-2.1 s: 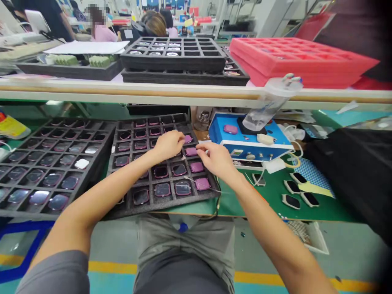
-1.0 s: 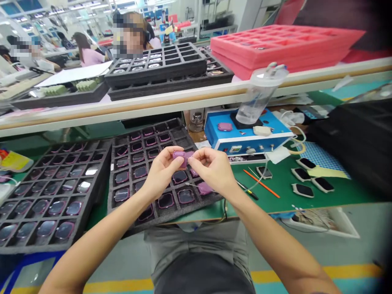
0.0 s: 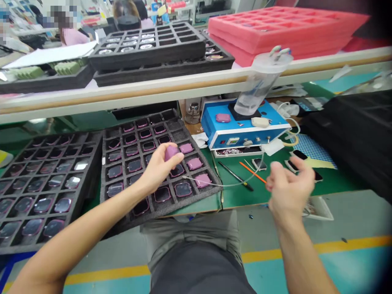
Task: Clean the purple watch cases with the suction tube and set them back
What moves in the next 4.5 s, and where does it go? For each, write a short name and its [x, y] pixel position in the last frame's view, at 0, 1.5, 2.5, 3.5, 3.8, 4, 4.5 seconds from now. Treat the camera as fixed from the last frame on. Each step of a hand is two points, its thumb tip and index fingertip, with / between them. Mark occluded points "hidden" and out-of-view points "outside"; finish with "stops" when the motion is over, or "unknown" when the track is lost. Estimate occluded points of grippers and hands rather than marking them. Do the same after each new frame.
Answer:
clear suction tube: [236, 185] [208, 133] [206, 134] [225, 130] stops
right hand: [258, 161]/[270, 159] [197, 142]/[191, 141] [195, 143]/[190, 142] [194, 138]/[189, 137] stops

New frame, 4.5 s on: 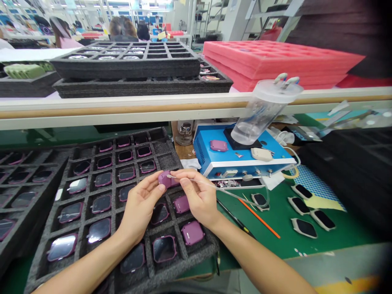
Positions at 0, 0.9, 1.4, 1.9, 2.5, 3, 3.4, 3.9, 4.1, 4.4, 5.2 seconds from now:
clear suction tube: [225, 191] [226, 191] [240, 194] [236, 196] [214, 191] [234, 190] [223, 169] [227, 162] [245, 177] [245, 187] [245, 205]
purple watch case: [166, 179] [166, 179] [164, 161] [172, 163] stops
purple watch case: [164, 248] [164, 248] [164, 248] [164, 248] [164, 248] [164, 248] [164, 248] [164, 248] [164, 248] [176, 251] [166, 187]
white watch case: hidden hidden hidden hidden outside hidden hidden hidden [282, 195] stops
left hand: [167, 183]/[164, 172] [167, 183]/[164, 171] [157, 161]/[162, 155] [149, 191]/[155, 179] outside unknown
right hand: [183, 180]/[176, 178] [182, 180]/[175, 178] [204, 175]/[195, 175] [206, 178]/[198, 176] [199, 185]/[194, 178] [202, 170]/[191, 166] [199, 154]/[191, 155] [195, 150]/[189, 154] [205, 161]/[193, 165] [208, 171]/[194, 169] [199, 191]/[188, 188]

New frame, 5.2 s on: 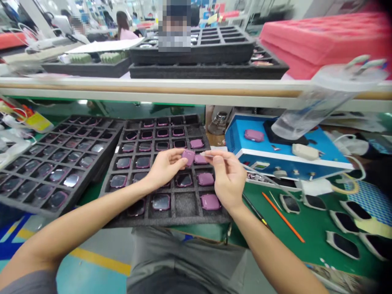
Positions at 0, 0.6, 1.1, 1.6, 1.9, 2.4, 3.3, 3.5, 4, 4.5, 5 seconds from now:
clear suction tube: [257, 174] [240, 167] [239, 166] [238, 166] [238, 166] [240, 166] [249, 166] stops
purple watch case: [188, 158] [187, 156] [189, 153] [190, 154] [189, 153] [190, 152] [188, 150] stops
left hand: [189, 160]/[190, 152] [189, 155]/[187, 149] [189, 155]/[187, 148] [189, 155]/[187, 149] [190, 155]/[187, 148] [190, 156]/[188, 149] [191, 153]/[186, 145] stops
right hand: [217, 156]/[208, 155] [213, 158]/[206, 154] [210, 158]/[203, 154] [210, 158]/[203, 154] [210, 157]/[204, 153] [209, 157]/[203, 154] [210, 152]/[203, 151] stops

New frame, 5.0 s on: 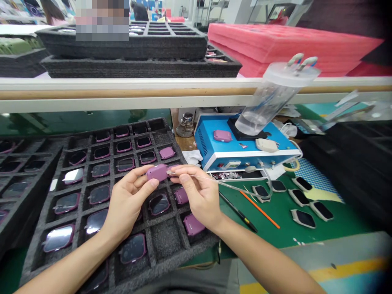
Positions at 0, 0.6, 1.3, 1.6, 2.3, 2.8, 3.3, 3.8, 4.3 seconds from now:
clear suction tube: [228, 185] [237, 191] [239, 189] [236, 189] [227, 188] [219, 188] [218, 188] [221, 188] [233, 185]
purple watch case: [157, 172] [153, 170] [164, 149] [167, 142] [163, 140] stops
purple watch case: [159, 204] [159, 204] [159, 204] [159, 204] [169, 181] [168, 181] [167, 181] [167, 180] [167, 177]
left hand: [160, 179]/[155, 166] [157, 166]/[151, 161] unknown
right hand: [181, 175]/[174, 174] [189, 176]/[180, 175] [191, 174]/[183, 173] [194, 177]/[185, 175] [191, 179]/[183, 177] [188, 177]/[181, 175] [188, 178]/[180, 176] [188, 178]/[180, 176] [184, 174]/[178, 171]

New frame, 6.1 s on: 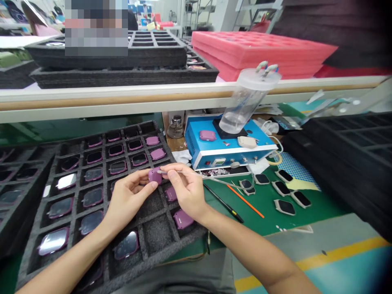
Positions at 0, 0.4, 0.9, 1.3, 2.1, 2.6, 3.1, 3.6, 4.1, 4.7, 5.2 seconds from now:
clear suction tube: [213, 179] [219, 183] [217, 181] [212, 182] [205, 180] [204, 180] [210, 181] [214, 180] stops
purple watch case: [155, 176] [152, 176] [149, 130] stops
purple watch case: hidden hidden [145, 176] [142, 178] [145, 182] [145, 182] [151, 176] [156, 174] stops
left hand: [161, 182]/[157, 172] [155, 175]/[153, 165] [145, 135]/[147, 131] [147, 179]/[149, 173] [157, 182]/[157, 171] [157, 182]/[158, 171] [158, 178]/[156, 168] stops

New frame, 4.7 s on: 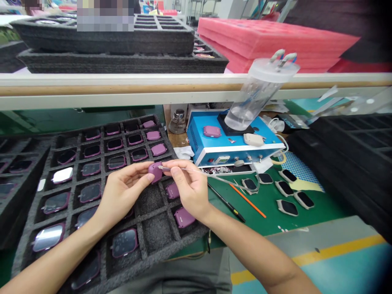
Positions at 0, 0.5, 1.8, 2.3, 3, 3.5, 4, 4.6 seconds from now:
clear suction tube: [219, 178] [219, 178] [218, 178] [218, 178] [226, 189] [224, 188] [215, 184] [212, 188]
purple watch case: [156, 171] [157, 171] [155, 172] [156, 173] [155, 179] [160, 240] [159, 236] [159, 236]
purple watch case: [139, 154] [139, 154] [139, 154] [139, 154] [139, 154] [139, 154] [149, 166] [161, 179]
left hand: [159, 175]/[155, 164] [159, 176]/[156, 164] [159, 177]/[156, 165] [159, 176]/[155, 165] [149, 181]/[156, 170] [172, 263]/[165, 217] unknown
right hand: [173, 169]/[166, 167] [173, 169]/[166, 167] [172, 169]/[166, 168] [172, 169]/[165, 168] [178, 173]/[171, 171] [181, 171]/[175, 170] [172, 170]/[166, 170] [171, 179]/[164, 176]

